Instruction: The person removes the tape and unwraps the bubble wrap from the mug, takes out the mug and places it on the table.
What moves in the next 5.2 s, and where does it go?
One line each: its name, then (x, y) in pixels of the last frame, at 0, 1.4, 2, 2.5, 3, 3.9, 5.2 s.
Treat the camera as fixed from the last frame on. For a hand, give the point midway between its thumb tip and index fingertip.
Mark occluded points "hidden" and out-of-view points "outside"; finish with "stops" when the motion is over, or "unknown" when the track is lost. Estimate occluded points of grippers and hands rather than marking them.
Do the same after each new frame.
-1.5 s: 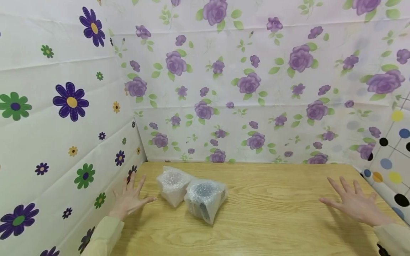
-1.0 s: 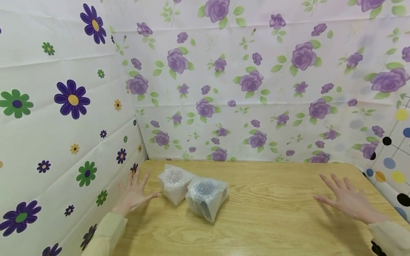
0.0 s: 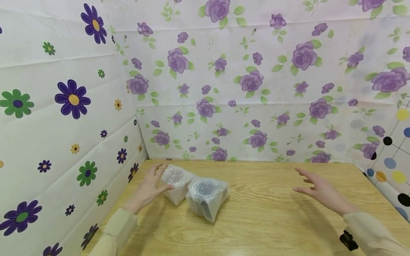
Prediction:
left hand: (169, 173) (185, 185) (188, 189) (190, 190) (191, 194) (193, 194) (194, 187)
right hand: (291, 176) (250, 181) (240, 182) (233, 180) (228, 181) (224, 184) (222, 184)

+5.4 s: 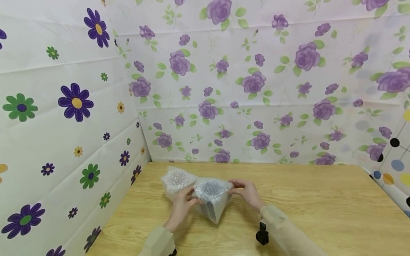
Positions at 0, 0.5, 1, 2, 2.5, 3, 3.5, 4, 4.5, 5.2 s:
dark blue-gray mug: (211, 196) (219, 194) (227, 192) (242, 193) (245, 193) (249, 194) stops
clear bubble wrap sheet: (213, 198) (221, 196) (228, 194) (244, 195) (247, 195) (251, 196) stops
left hand: (196, 188) (206, 187) (211, 186) (227, 185) (230, 185) (233, 186) (235, 185) stops
right hand: (226, 184) (233, 183) (240, 183) (256, 185) (260, 186) (264, 188) (267, 188) stops

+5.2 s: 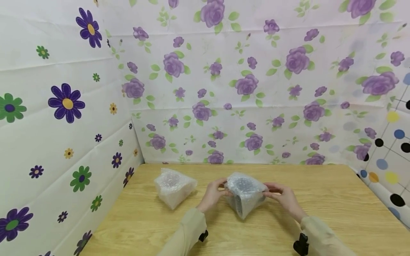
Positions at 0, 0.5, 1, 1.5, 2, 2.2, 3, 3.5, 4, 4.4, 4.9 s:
left hand: (230, 185) (229, 185) (229, 185) (228, 185) (229, 185) (229, 185) (228, 185) (222, 185) (220, 190) (224, 192) (226, 192)
right hand: (261, 187) (264, 185) (262, 179) (253, 176) (247, 178) (246, 180) stops

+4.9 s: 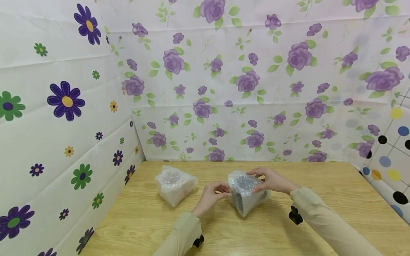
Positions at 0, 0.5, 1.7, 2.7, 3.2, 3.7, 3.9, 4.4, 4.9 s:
left hand: (227, 189) (228, 190) (230, 190) (230, 191) (230, 192) (229, 191) (229, 190) (226, 185) (219, 180)

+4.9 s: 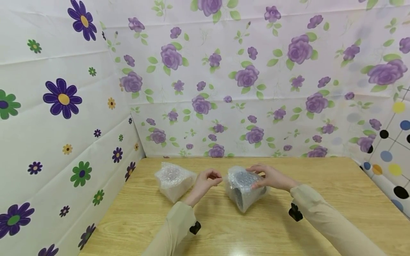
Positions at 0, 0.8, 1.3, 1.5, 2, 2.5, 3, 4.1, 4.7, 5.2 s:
left hand: (219, 176) (224, 174) (226, 176) (227, 176) (229, 177) stops
right hand: (246, 176) (246, 177) (246, 176) (246, 175) (246, 172) (247, 168) (251, 163) (264, 158) (274, 160) (275, 164)

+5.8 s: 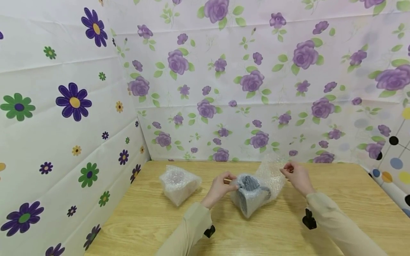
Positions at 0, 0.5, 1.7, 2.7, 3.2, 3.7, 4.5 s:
left hand: (234, 181) (234, 181) (234, 181) (235, 181) (237, 179) (234, 172) (223, 167)
right hand: (277, 168) (267, 173) (257, 186) (255, 188) stops

